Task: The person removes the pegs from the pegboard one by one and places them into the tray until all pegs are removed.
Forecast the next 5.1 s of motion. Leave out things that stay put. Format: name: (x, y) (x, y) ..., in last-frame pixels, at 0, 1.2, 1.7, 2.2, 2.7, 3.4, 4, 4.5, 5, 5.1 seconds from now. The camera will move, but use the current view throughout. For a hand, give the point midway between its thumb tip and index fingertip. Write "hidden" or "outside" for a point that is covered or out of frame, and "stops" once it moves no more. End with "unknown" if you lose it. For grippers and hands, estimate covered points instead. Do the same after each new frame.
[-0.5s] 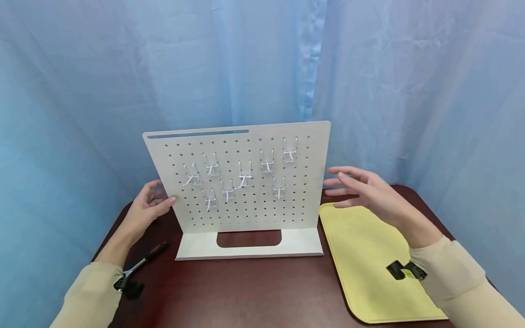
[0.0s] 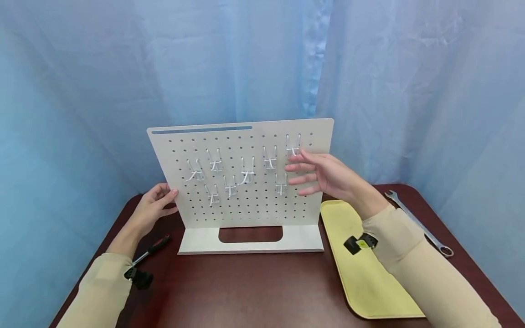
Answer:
white pegboard hook: (293, 149) (293, 147) (293, 146) (295, 146) (317, 157) (349, 182) (342, 202) (342, 213) stops
right hand: (298, 155) (289, 152) (291, 152) (291, 154) (312, 164) (345, 191) (342, 209) (341, 217) stops

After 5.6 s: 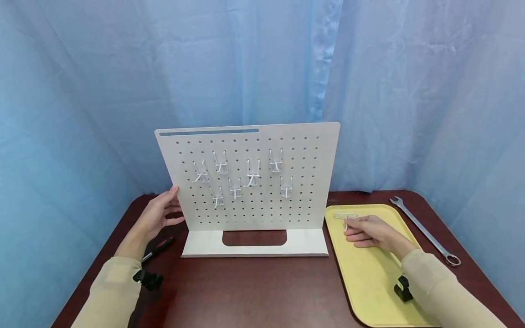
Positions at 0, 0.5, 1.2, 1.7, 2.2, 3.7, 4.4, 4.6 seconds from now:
right hand: (347, 223) (349, 223) (335, 203) (304, 182) (283, 171) (273, 165) stops

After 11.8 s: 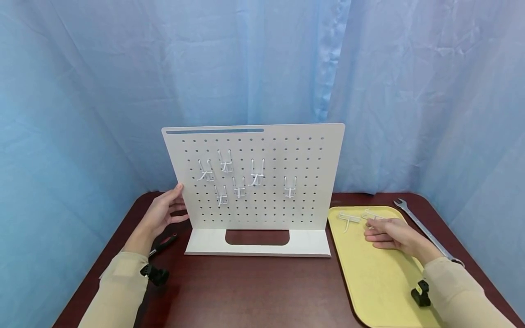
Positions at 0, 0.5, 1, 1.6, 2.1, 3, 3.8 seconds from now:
right hand: (369, 222) (370, 223) (374, 225) (369, 210) (347, 194) (286, 182) (260, 183)

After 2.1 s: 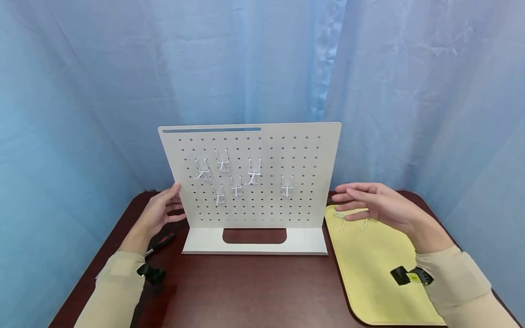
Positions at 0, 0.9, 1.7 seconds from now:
right hand: (344, 193) (284, 181) (257, 182)

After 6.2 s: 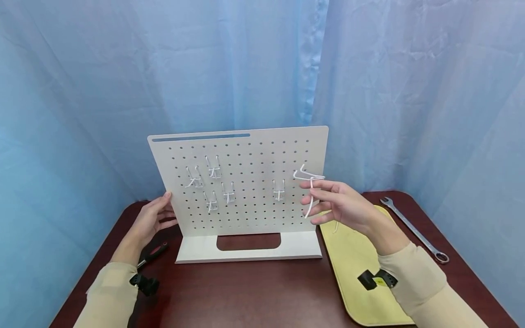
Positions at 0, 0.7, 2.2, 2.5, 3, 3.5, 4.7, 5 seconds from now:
long white pegboard hook: (311, 185) (357, 186) (374, 219) (374, 222) (372, 220) (366, 230) stops
right hand: (309, 190) (357, 190) (372, 221) (370, 224) (370, 224) (374, 220) (341, 200) (316, 192)

